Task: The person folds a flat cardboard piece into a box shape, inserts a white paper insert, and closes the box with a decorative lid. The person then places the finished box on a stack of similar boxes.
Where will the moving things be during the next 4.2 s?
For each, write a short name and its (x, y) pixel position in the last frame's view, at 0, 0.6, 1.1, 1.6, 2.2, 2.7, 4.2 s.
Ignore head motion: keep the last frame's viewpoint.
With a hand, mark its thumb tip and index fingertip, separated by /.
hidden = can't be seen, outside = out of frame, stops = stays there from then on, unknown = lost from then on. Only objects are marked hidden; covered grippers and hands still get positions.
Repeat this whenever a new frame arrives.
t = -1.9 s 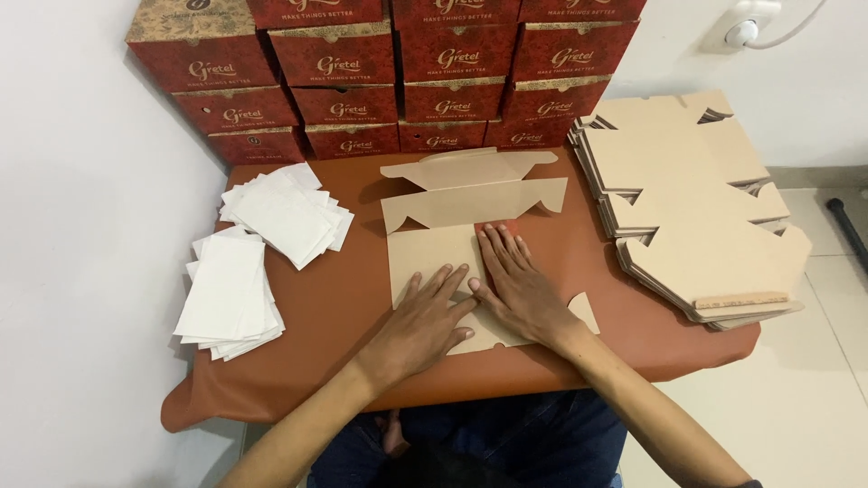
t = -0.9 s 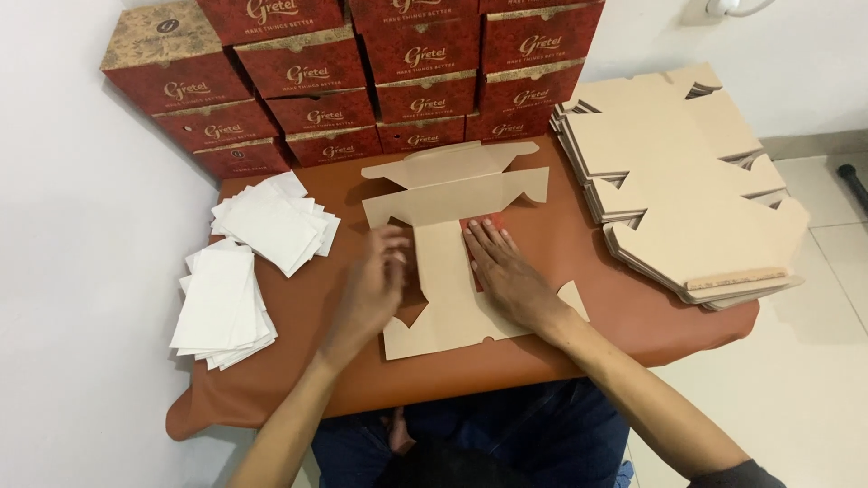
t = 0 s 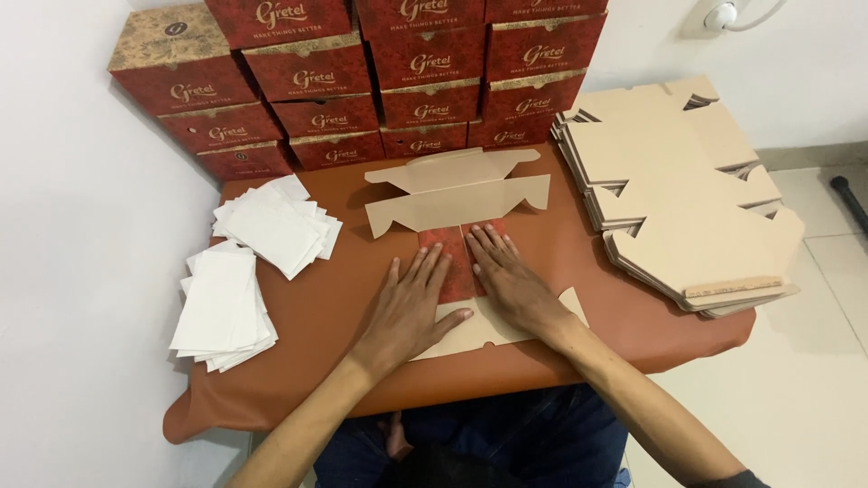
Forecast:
red and tan cardboard box: (458, 255) (456, 260) (453, 257) (477, 240) (478, 233) (467, 232) (469, 227)
left hand: (470, 309)/(451, 255) (421, 296)/(400, 255) (400, 287)/(384, 274) (415, 217)/(409, 199) (374, 303)/(409, 277) (429, 282)/(427, 278) (457, 275)/(463, 250)
right hand: (474, 265)/(466, 237) (522, 226)/(520, 190) (559, 209)/(549, 193) (590, 273)/(589, 244) (506, 266)/(499, 238) (480, 263)/(471, 261) (568, 293)/(546, 273)

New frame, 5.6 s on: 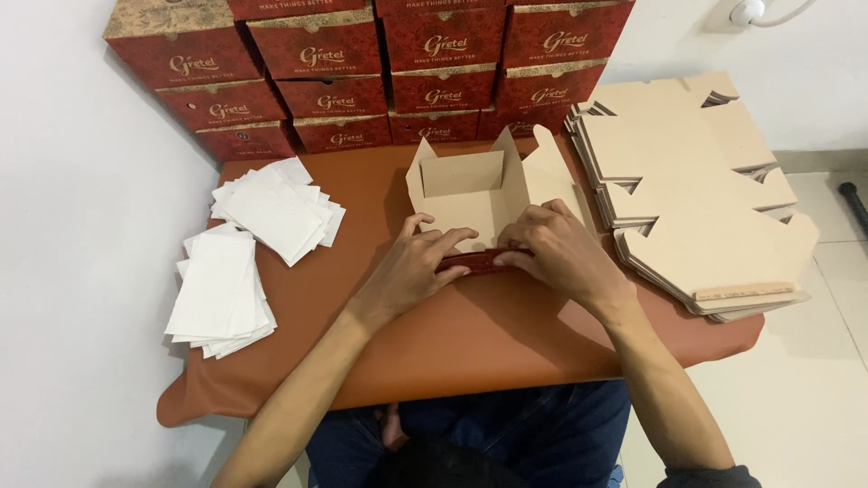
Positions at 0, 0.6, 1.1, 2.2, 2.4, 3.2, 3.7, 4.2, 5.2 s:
red and tan cardboard box: (475, 213) (475, 213) (472, 212) (476, 232) (467, 255) (452, 234) (452, 204) (448, 208) (445, 205)
left hand: (465, 271)/(473, 238) (464, 271)/(475, 234) (462, 271)/(473, 232) (467, 275)/(474, 264) (419, 245)/(443, 239) (442, 290)/(444, 289) (454, 253)/(471, 216) (457, 261)/(470, 195) (423, 271)/(430, 269)
right hand: (503, 263)/(504, 250) (498, 267)/(497, 258) (492, 267)/(494, 253) (482, 283)/(494, 285) (495, 291)/(496, 292) (523, 193)/(517, 175) (492, 246)/(508, 236) (501, 238)/(523, 244) (484, 247)/(485, 235)

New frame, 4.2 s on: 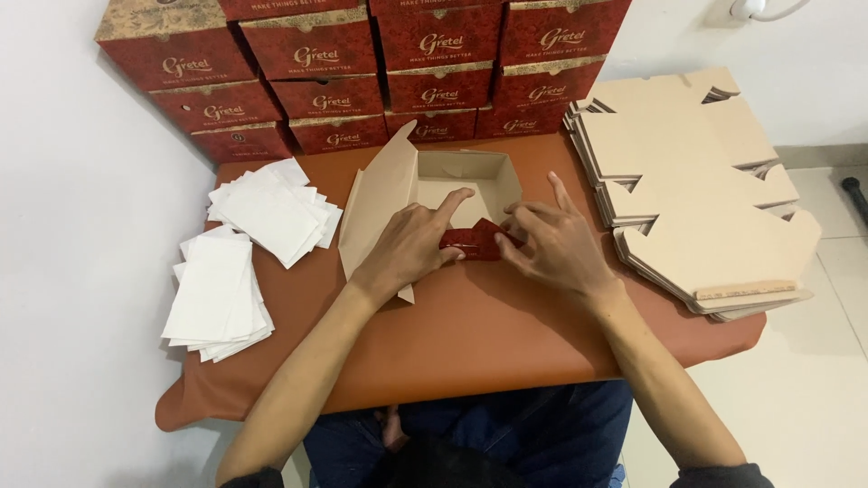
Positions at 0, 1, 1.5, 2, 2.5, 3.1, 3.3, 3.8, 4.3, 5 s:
red and tan cardboard box: (445, 207) (443, 205) (440, 205) (441, 204) (441, 204) (442, 203) (442, 203) (450, 206) (455, 218) (461, 219)
left hand: (454, 261)/(467, 194) (420, 272)/(426, 269) (431, 245)/(430, 240) (437, 252)/(430, 241) (436, 249)/(438, 239) (444, 258)/(444, 247) (445, 259)/(444, 253) (446, 260)/(450, 257) (406, 266)/(425, 259) (337, 220)/(366, 202)
right hand: (499, 237)/(520, 243) (481, 247)/(482, 235) (479, 251)/(480, 237) (479, 250)/(478, 238) (477, 249)/(479, 238) (473, 252)/(476, 238) (481, 215)/(481, 192) (467, 164)/(462, 156) (511, 201)/(507, 186) (494, 215)/(493, 202)

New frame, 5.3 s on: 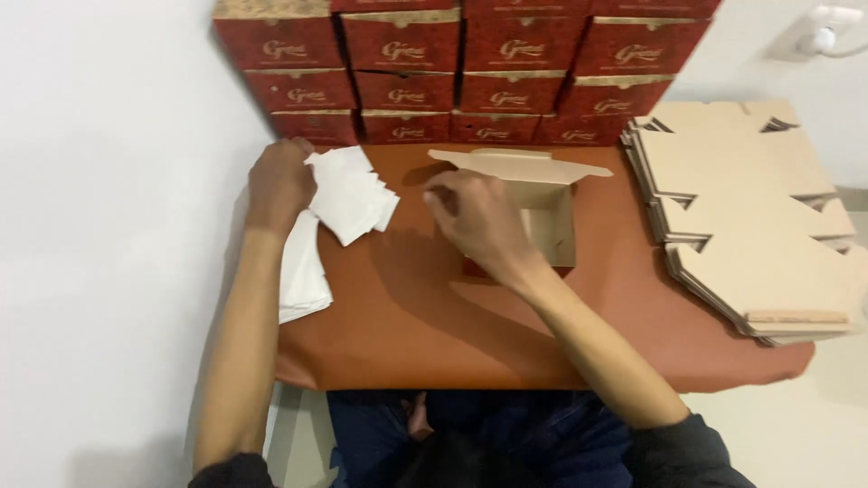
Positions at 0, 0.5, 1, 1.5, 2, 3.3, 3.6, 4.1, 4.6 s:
red and tan cardboard box: (529, 217) (529, 217) (529, 217) (529, 217) (529, 217) (508, 219) (516, 221) (525, 204) (525, 224)
white paper insert: (345, 198) (326, 190) (323, 182) (320, 187) (319, 172) (560, 230) stops
left hand: (311, 170)/(314, 156) (311, 176)/(301, 160) (300, 177)/(293, 156) (292, 176)/(296, 154) (280, 157)/(293, 142) (445, 146)/(440, 155) (445, 165)/(432, 138) (473, 185)/(467, 160) (481, 215)/(486, 172)
right hand: (432, 197)/(426, 190) (354, 212)/(372, 189) (357, 197)/(357, 180) (361, 189)/(354, 184) (352, 177)/(350, 146) (591, 149)/(588, 166) (605, 173)/(621, 136) (598, 200)/(607, 156) (587, 232)/(589, 174)

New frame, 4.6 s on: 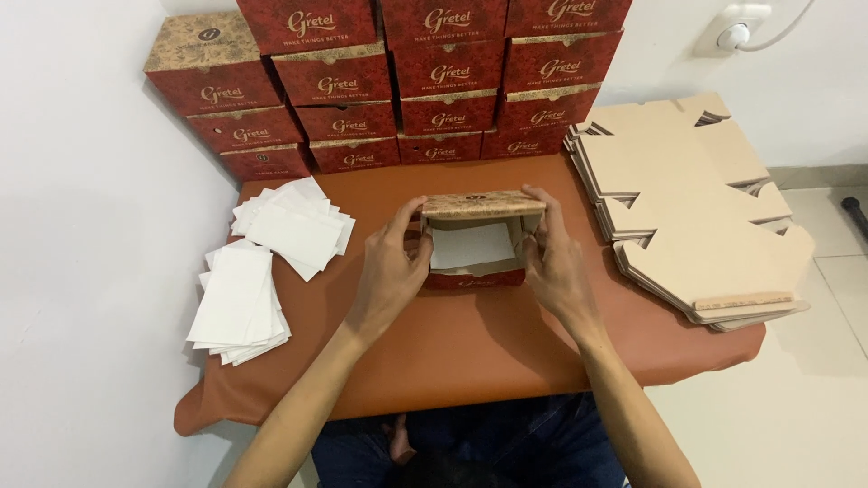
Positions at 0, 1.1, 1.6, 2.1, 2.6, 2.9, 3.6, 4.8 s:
left hand: (427, 237)/(427, 195) (434, 258)/(436, 209) (427, 251)/(428, 204) (454, 270)/(434, 213) (439, 270)/(455, 249) (442, 281)/(455, 253) (437, 280)/(456, 259) (431, 279)/(424, 267)
right hand: (531, 243)/(524, 189) (523, 255)/(512, 208) (515, 265)/(509, 206) (515, 265)/(509, 213) (509, 269)/(509, 210) (509, 280)/(510, 211) (495, 283)/(505, 212) (500, 262)/(504, 214)

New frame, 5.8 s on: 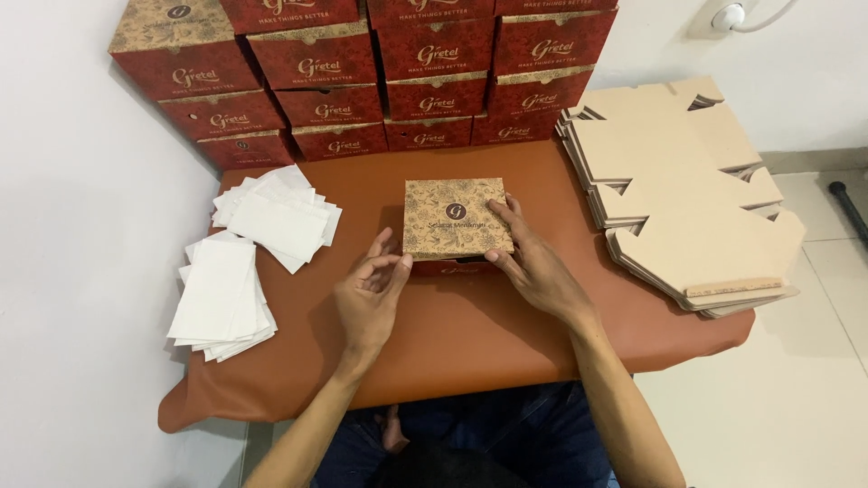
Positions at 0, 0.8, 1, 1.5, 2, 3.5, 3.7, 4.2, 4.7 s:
left hand: (412, 263)/(406, 255) (409, 259)/(404, 259) (410, 259)/(405, 260) (408, 260)/(403, 261) (409, 256)/(401, 259) (424, 255)/(431, 220) (412, 246)/(430, 219) (411, 253)/(427, 218) (403, 229)/(404, 192)
right hand: (483, 250)/(490, 201) (503, 237)/(491, 203) (504, 239)/(494, 202) (505, 239)/(494, 207) (496, 237)/(494, 203) (504, 246)/(523, 230) (504, 256)/(515, 248) (494, 235)/(499, 193) (493, 217)/(499, 180)

